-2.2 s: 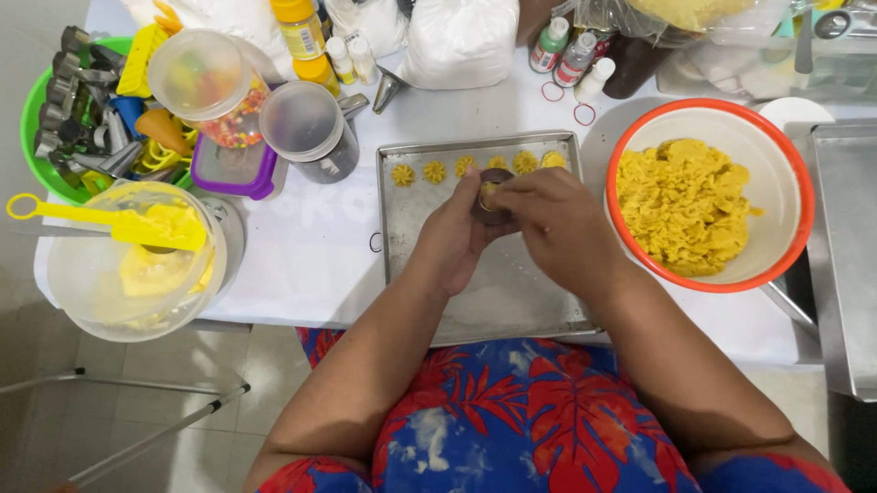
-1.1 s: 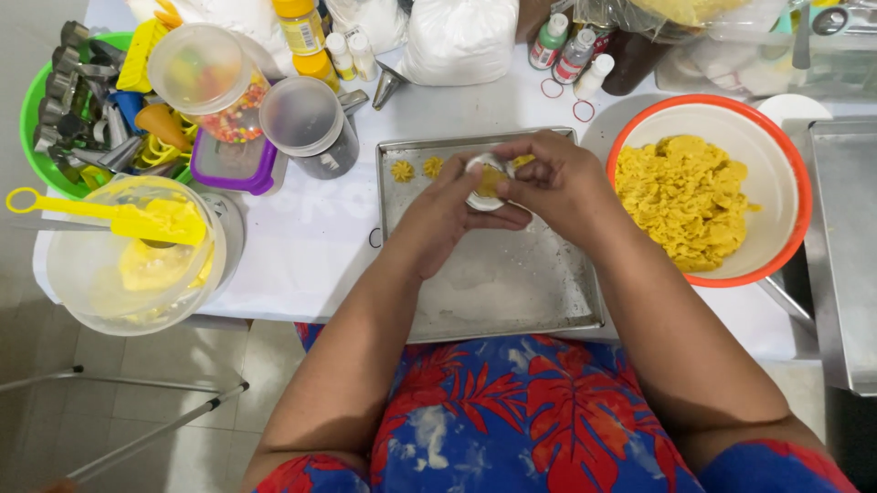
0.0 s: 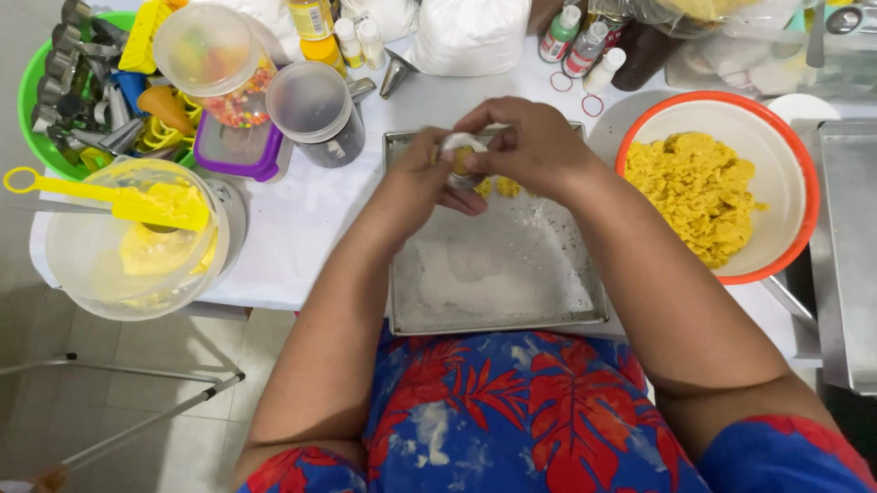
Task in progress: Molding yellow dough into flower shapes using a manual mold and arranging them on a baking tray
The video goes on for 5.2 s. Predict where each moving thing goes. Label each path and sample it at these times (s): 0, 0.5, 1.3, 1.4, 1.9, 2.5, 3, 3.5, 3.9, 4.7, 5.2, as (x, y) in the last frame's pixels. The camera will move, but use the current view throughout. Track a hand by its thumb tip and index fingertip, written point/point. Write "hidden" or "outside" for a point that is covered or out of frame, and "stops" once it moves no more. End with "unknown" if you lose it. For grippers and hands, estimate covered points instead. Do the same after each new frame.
metal cone nozzle mold: (462, 159) (445, 160) (450, 173) (450, 173) (452, 179) (449, 182) (447, 185) (446, 186) (445, 186) (445, 175) (445, 170)
left hand: (447, 150)/(461, 136) (428, 140)/(433, 144) (438, 156)/(438, 157) (439, 156)/(439, 158) (451, 162)/(444, 162) (439, 162)/(437, 163) (436, 161)/(435, 163) (438, 166)/(440, 168) (438, 166)/(440, 169) (401, 159)/(411, 160) (411, 164)/(421, 168)
right hand: (469, 164)/(463, 132) (436, 167)/(449, 143) (454, 176)/(454, 164) (454, 177)/(454, 164) (454, 169)/(462, 164) (442, 169)/(452, 157) (441, 170)/(451, 159) (444, 169)/(447, 158) (446, 171)/(448, 160) (446, 164)/(457, 160) (456, 165)/(464, 166)

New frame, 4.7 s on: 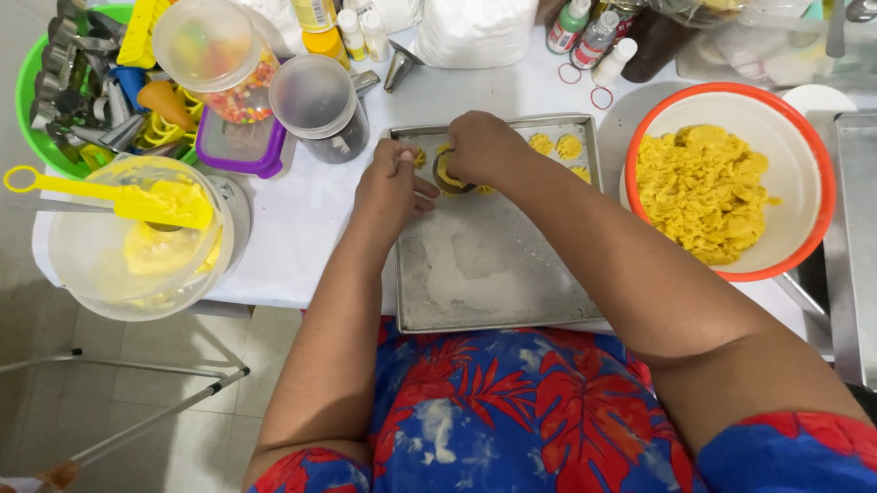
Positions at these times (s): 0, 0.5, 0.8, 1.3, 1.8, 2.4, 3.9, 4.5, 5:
metal cone nozzle mold: (451, 171) (451, 166) (452, 165) (520, 114) (565, 212) (542, 209) (510, 193) stops
left hand: (407, 156)/(417, 157) (418, 161)/(428, 165) (421, 164)/(430, 166) (400, 144)/(411, 151) (578, 206)/(567, 183) (544, 199)/(548, 202) (476, 162)/(532, 166) (477, 160)/(531, 179) (470, 151)/(533, 180)
right hand: (452, 160)/(463, 156) (462, 161)/(470, 162) (467, 155)/(469, 158) (530, 120)/(535, 113) (562, 216)/(563, 201) (532, 204)/(537, 184) (508, 218)/(508, 187) (514, 224)/(505, 182) (510, 236)/(502, 198)

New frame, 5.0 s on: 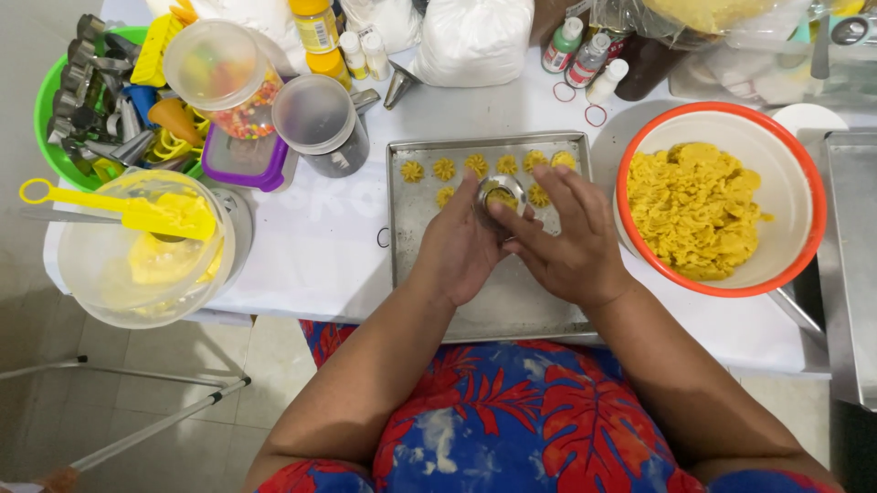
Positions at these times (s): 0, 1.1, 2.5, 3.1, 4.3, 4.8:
metal cone nozzle mold: (500, 200) (517, 210) (449, 156) (475, 176) (490, 188) (430, 152)
left hand: (463, 163)/(525, 191) (505, 207)/(527, 197) (415, 122)/(460, 126) (448, 154)/(489, 146) (470, 160)/(499, 155) (419, 150)/(418, 140)
right hand: (502, 246)/(494, 208) (530, 238)/(521, 217) (570, 163)/(579, 117) (545, 184)/(506, 157) (529, 181)/(499, 149) (427, 155)/(441, 138)

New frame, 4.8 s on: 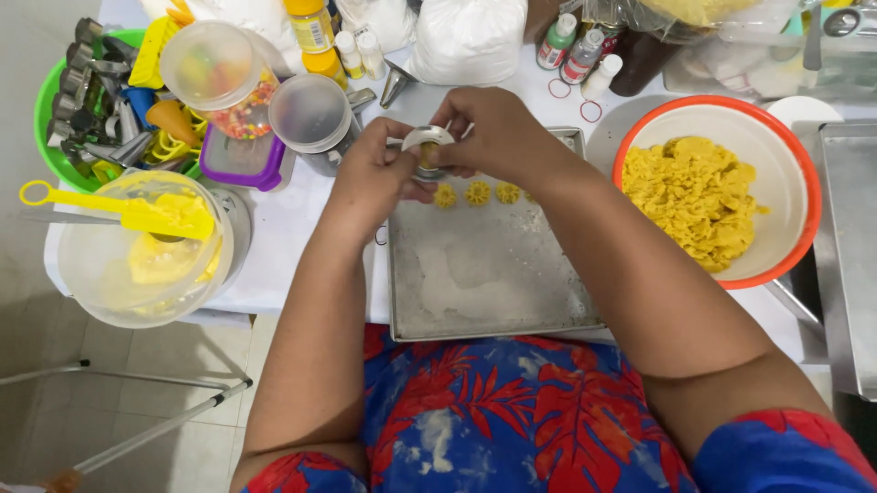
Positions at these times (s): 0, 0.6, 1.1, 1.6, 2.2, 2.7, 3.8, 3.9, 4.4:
metal cone nozzle mold: (428, 152) (405, 180) (407, 184) stops
left hand: (416, 150)/(416, 140) (396, 172)/(398, 166) (403, 174)/(404, 171) (402, 179)/(403, 175) (398, 182)/(402, 176) (398, 183)/(402, 177) (396, 182)/(401, 180) (395, 181)/(401, 177) (375, 190)/(381, 174)
right hand: (424, 155)/(439, 138) (403, 189)/(411, 173) (415, 196)/(422, 182) (415, 185)/(425, 174) (403, 185)/(417, 171) (403, 179)/(413, 170) (398, 188)/(411, 172) (401, 187)/(412, 173) (414, 182)/(417, 170)

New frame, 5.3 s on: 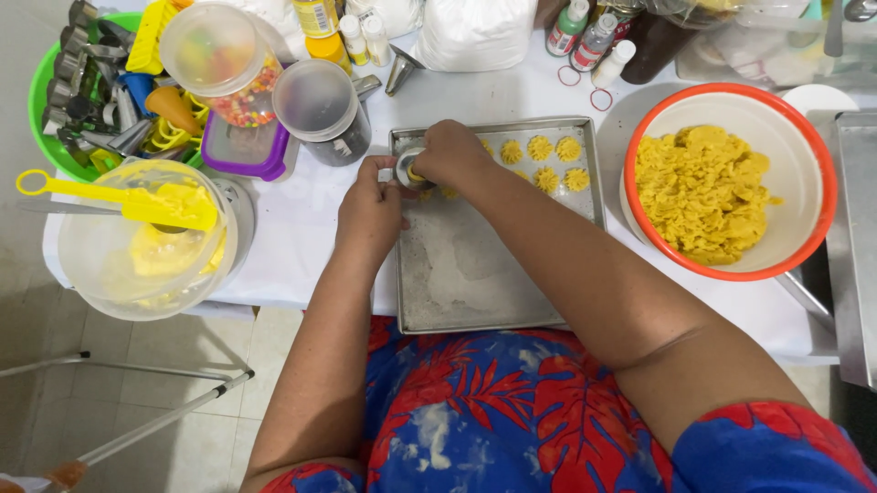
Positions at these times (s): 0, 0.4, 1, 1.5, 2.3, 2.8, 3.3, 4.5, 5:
metal cone nozzle mold: (412, 168) (414, 170) (501, 94) (688, 189) (664, 204) (660, 194) (663, 193) (666, 193) (548, 212)
left hand: (393, 185)/(398, 166) (393, 186)/(400, 168) (367, 174)/(374, 169) (359, 176)/(366, 175) (359, 176)/(367, 179) (362, 177)/(371, 180) (363, 177)/(370, 181) (512, 208)/(522, 178) (533, 193)/(552, 187)
right hand: (412, 171)/(432, 157) (417, 168)/(433, 157) (498, 101)/(512, 87) (710, 183)/(703, 167) (669, 209)/(676, 186) (681, 202)/(683, 179) (686, 204)/(691, 178) (709, 210)/(698, 172) (551, 224)/(554, 194)

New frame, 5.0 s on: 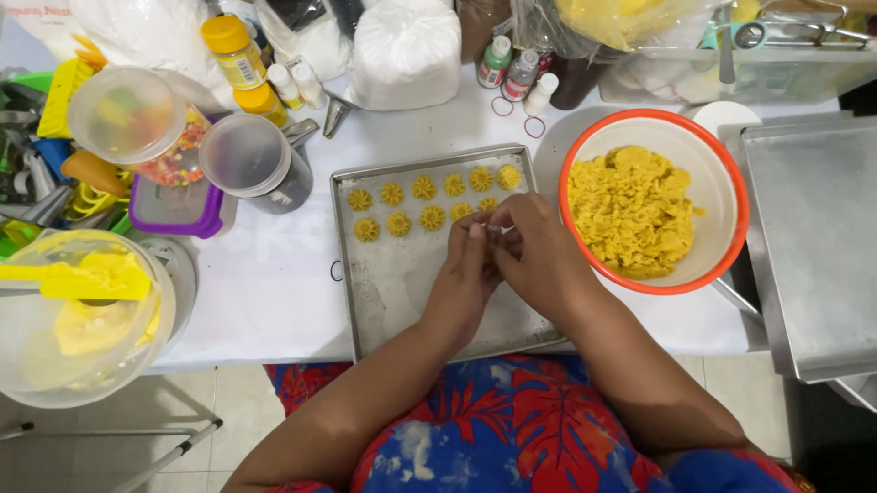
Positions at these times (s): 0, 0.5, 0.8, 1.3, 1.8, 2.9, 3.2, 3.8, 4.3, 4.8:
small lump of yellow dough: hidden hidden hidden (649, 187) (648, 190) hidden hidden (574, 223) (501, 229) (558, 218)
left hand: (472, 225)/(493, 214) (456, 224)/(499, 234) (459, 225)/(495, 231) (464, 227)/(497, 229) (466, 226)/(502, 227) (466, 222)/(509, 232) (467, 221)/(510, 234) (479, 209)/(519, 218) (482, 211)/(507, 210) (494, 214)/(503, 209)
right hand: (495, 251)/(494, 222) (618, 243)/(625, 186) (606, 230)/(614, 196) (639, 194)/(640, 186) (642, 201)/(643, 177) (639, 224)/(619, 217) (660, 226)/(621, 214) (569, 245)/(561, 206) (510, 234)/(505, 227) (559, 222)/(561, 198)

